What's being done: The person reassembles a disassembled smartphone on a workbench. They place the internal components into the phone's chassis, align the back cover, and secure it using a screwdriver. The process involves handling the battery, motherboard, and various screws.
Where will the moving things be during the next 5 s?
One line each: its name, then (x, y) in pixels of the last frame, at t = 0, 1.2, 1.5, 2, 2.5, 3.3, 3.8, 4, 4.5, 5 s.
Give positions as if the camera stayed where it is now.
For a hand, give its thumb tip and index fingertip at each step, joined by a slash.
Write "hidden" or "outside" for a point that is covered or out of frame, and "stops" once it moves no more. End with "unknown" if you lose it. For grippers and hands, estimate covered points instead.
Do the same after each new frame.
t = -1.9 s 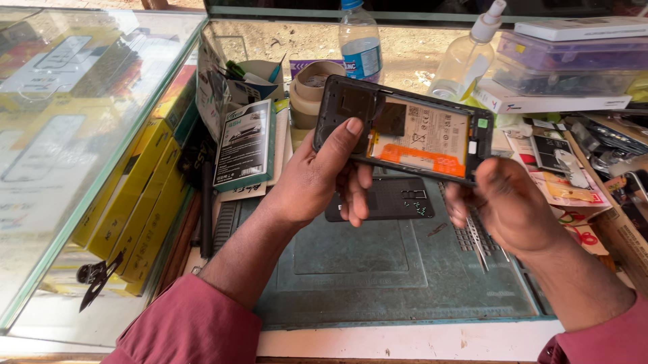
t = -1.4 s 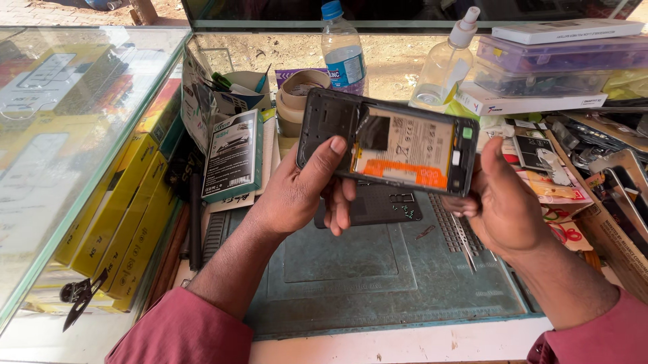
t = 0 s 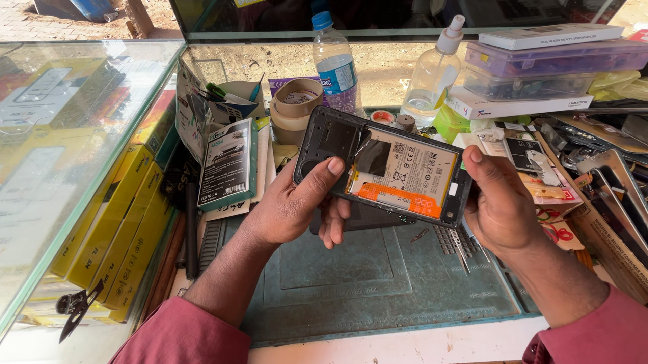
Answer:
black smartphone with exposed battery: (385, 167) (403, 236) (413, 252) (406, 251) (400, 246) (400, 242) (411, 227) (425, 235) (406, 209) (395, 205)
left hand: (336, 163)/(342, 200) (374, 218)/(352, 251) (379, 229)/(349, 266) (381, 191)/(388, 205) (367, 177)/(352, 205) (348, 158)/(346, 210) (336, 146)/(352, 179) (354, 217)/(368, 137) (378, 203)/(377, 181) (386, 198)/(385, 179)
right hand: (480, 153)/(448, 155) (475, 201)/(448, 236) (439, 230)/(464, 246) (402, 252)/(449, 255) (405, 244)/(442, 252) (423, 225)/(446, 246) (428, 193)/(410, 220) (433, 200)/(418, 212) (444, 174)/(397, 189) (405, 215)/(404, 181)

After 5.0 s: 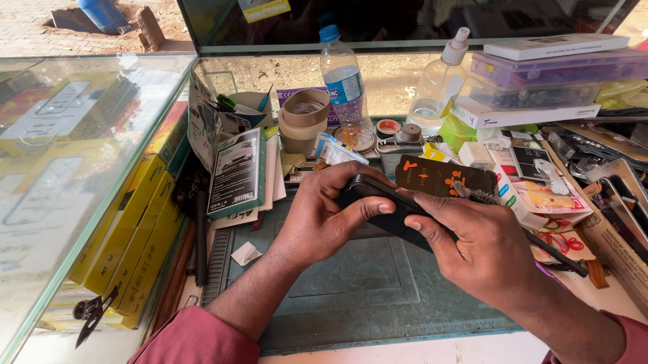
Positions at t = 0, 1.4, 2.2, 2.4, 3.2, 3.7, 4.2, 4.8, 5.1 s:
black smartphone with exposed battery: (400, 214) (377, 186) (378, 164) (404, 238) (408, 219) (402, 215) (384, 228) (385, 209) (383, 217)
left hand: (391, 208)/(390, 188) (333, 159)/(339, 150) (343, 162)/(353, 148) (391, 222)/(380, 216) (412, 249)/(394, 189) (384, 240)/(385, 216) (376, 245)/(381, 225) (366, 226)/(364, 215) (372, 234)/(375, 219)
right hand: (410, 224)/(408, 191) (411, 220)/(408, 173) (440, 183)/(424, 167) (456, 212)/(437, 158) (458, 205)/(448, 185) (430, 226)/(435, 166) (412, 242)/(402, 211) (421, 218)/(421, 187) (405, 234)/(403, 195)

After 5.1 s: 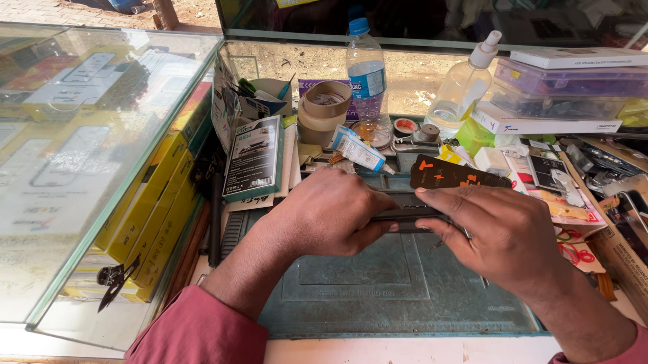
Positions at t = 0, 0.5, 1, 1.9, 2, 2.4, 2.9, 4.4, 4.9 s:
black smartphone with exposed battery: (400, 213) (408, 209) (423, 209) (412, 184) (412, 182) (416, 186) (409, 207) (411, 194) (387, 245)
left hand: (389, 229)/(392, 216) (396, 226)/(399, 199) (396, 269)/(405, 183) (394, 232)/(384, 146) (390, 232)/(379, 152) (405, 193)/(393, 155) (402, 184)/(404, 190) (396, 190)/(400, 181) (325, 112)/(346, 124)
right hand: (421, 232)/(423, 193) (430, 221)/(455, 202) (424, 221)/(450, 178) (433, 213)/(433, 169) (438, 220)/(424, 192) (444, 193)/(434, 184) (439, 201)/(427, 185) (435, 198)/(419, 187) (425, 241)/(404, 232)

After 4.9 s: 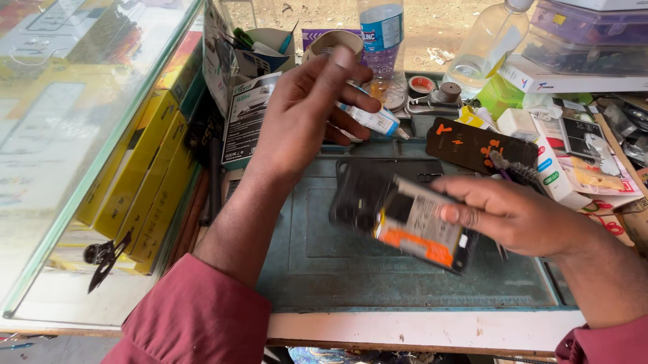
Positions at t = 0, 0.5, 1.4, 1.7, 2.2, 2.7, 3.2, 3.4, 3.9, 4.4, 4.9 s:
black smartphone with exposed battery: (405, 215) (403, 264) stops
gray precision screwdriver: hidden (505, 191) (505, 191) (514, 196) (559, 92) (466, 120) (453, 131) (448, 135) (442, 142) (446, 136) (463, 130)
tiny phone screw: hidden hidden hidden hidden hidden hidden hidden hidden (427, 180) (424, 173) (407, 154)
left hand: (342, 60)/(364, 78) (393, 151)/(383, 144) (387, 165)/(377, 156) (375, 156)/(367, 148) (374, 152)/(367, 145) (377, 167)/(374, 159) (377, 169)/(377, 160) (378, 169)/(378, 159) (379, 171)/(378, 160) (381, 172)/(381, 158) (400, 171)/(396, 156)
right hand: (447, 212)/(422, 201) (427, 251)/(407, 227) (504, 198)/(528, 200) (510, 202)/(524, 201) (542, 123)/(628, 7) (455, 143)/(476, 75) (438, 154)/(445, 97) (435, 158)/(440, 103) (432, 162)/(434, 111) (435, 156)/(446, 101) (447, 148)/(484, 105)

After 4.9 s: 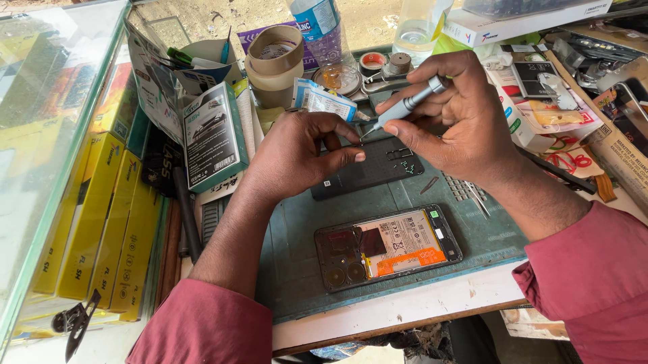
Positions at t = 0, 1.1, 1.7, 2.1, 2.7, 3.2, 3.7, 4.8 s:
black smartphone with exposed battery: (388, 248) (388, 248) (388, 248) (388, 248) (388, 248) (392, 249) (376, 233) (379, 232)
gray precision screwdriver: (401, 107) (398, 113) (395, 115) (392, 120) (437, 145) (441, 144) (429, 158) (459, 116)
tiny phone screw: (360, 141) (358, 145) (360, 143) (360, 146) (407, 187) (416, 181) (404, 198) (432, 163)
left hand: (360, 158)/(354, 145) (352, 155)/(356, 145) (349, 154)/(356, 148) (351, 158)/(356, 152) (389, 243)/(369, 204) (389, 296)/(386, 214) (374, 225)/(365, 189) (410, 220)/(402, 215)
right hand: (397, 127)/(417, 78) (394, 131)/(408, 82) (392, 137)/(403, 86) (390, 138)/(393, 82) (434, 170)/(420, 104) (436, 169)/(422, 108) (426, 176)/(412, 113) (452, 141)/(446, 70)

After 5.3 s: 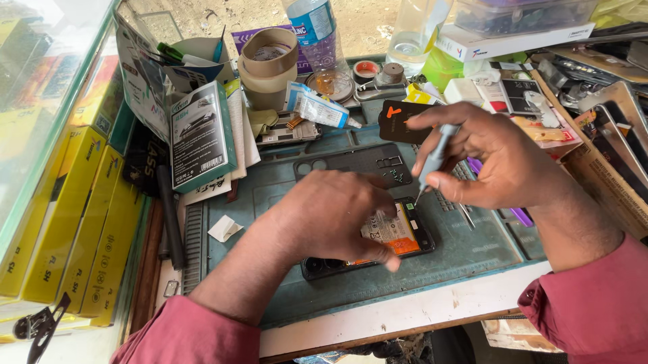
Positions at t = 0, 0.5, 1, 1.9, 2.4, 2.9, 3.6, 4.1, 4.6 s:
black smartphone with exposed battery: (369, 238) (363, 237) (344, 231) stops
gray precision screwdriver: (433, 162) (430, 167) (416, 167) (411, 173) (411, 176) (409, 174) (407, 179) stops
tiny phone screw: (415, 204) (412, 207) (394, 204) (392, 208) stops
left hand: (392, 274)/(385, 221) (365, 280)/(361, 201) (344, 249)/(335, 201) stops
right hand: (433, 184)/(415, 126) (431, 188)/(411, 136) (417, 185)/(399, 138) (412, 192)/(393, 146) (410, 193)/(393, 150) (411, 191)/(392, 139) (417, 189)/(392, 143) (408, 194)/(392, 148) (411, 194)/(387, 147)

